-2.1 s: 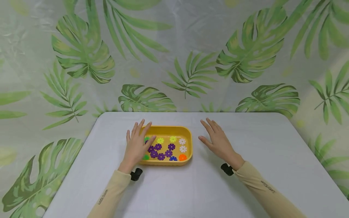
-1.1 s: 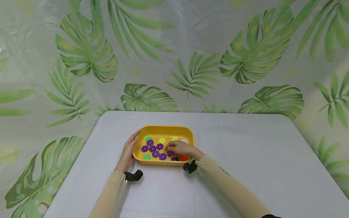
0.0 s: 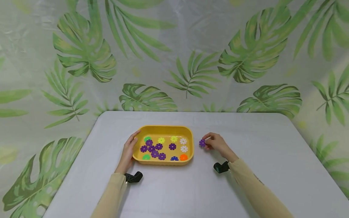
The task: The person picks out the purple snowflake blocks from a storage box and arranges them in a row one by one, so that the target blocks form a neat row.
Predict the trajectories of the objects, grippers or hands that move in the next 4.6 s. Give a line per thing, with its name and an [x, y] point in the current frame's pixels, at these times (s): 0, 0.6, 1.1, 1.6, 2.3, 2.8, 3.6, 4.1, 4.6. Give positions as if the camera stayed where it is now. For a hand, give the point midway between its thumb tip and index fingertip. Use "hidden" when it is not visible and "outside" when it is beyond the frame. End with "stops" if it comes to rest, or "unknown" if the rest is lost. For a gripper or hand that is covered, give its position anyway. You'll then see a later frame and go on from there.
purple snowflake block: [172, 147] [172, 147] [172, 147] [172, 147] [175, 142] [206, 138] [212, 147] stops
right hand: [206, 139] [193, 134] [173, 141] [173, 146] [177, 139] [208, 135] [205, 136] [166, 146] [166, 149]

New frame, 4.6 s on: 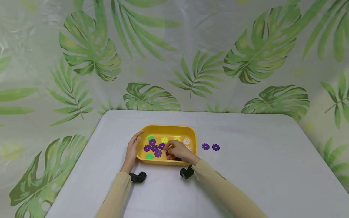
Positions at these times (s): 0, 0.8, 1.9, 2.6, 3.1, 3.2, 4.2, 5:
purple snowflake block: [168, 153] [212, 137] [228, 148] stops
purple snowflake block: [158, 153] [158, 153] [158, 153] [158, 153] [159, 154] [159, 152] [237, 148] [239, 150]
right hand: [169, 149] [214, 134] [201, 132] [159, 148] [161, 150] [162, 149] [239, 144] [213, 136]

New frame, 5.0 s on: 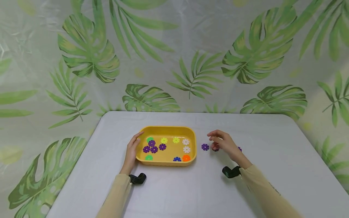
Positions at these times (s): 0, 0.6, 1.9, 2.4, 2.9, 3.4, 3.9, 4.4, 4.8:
purple snowflake block: [162, 147] [162, 147] [168, 150] [200, 140] [244, 149] [246, 150] stops
right hand: [212, 136] [168, 142] [169, 147] [202, 137] [246, 145] [242, 142] [188, 140] [158, 145] [155, 148]

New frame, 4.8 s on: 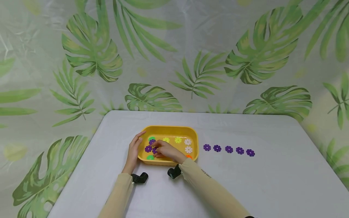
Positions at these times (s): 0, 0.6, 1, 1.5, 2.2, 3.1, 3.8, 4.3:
purple snowflake block: [155, 150] [165, 147] [197, 139] [243, 141] [261, 154] stops
right hand: [157, 148] [169, 143] [199, 135] [245, 137] [262, 146] [175, 141] [151, 145] [151, 148]

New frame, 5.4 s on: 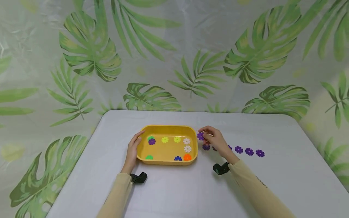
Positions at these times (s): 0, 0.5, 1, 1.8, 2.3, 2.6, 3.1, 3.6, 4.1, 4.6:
purple snowflake block: [201, 136] [244, 146] [271, 153] stops
purple snowflake block: [152, 142] [152, 142] [152, 142] [152, 142] [152, 142] [152, 142] [153, 144] [154, 152] [155, 153] [164, 144]
right hand: [203, 133] [246, 141] [271, 150] [228, 131] [171, 132] [156, 136] [153, 142] [161, 147] [157, 151] [165, 142]

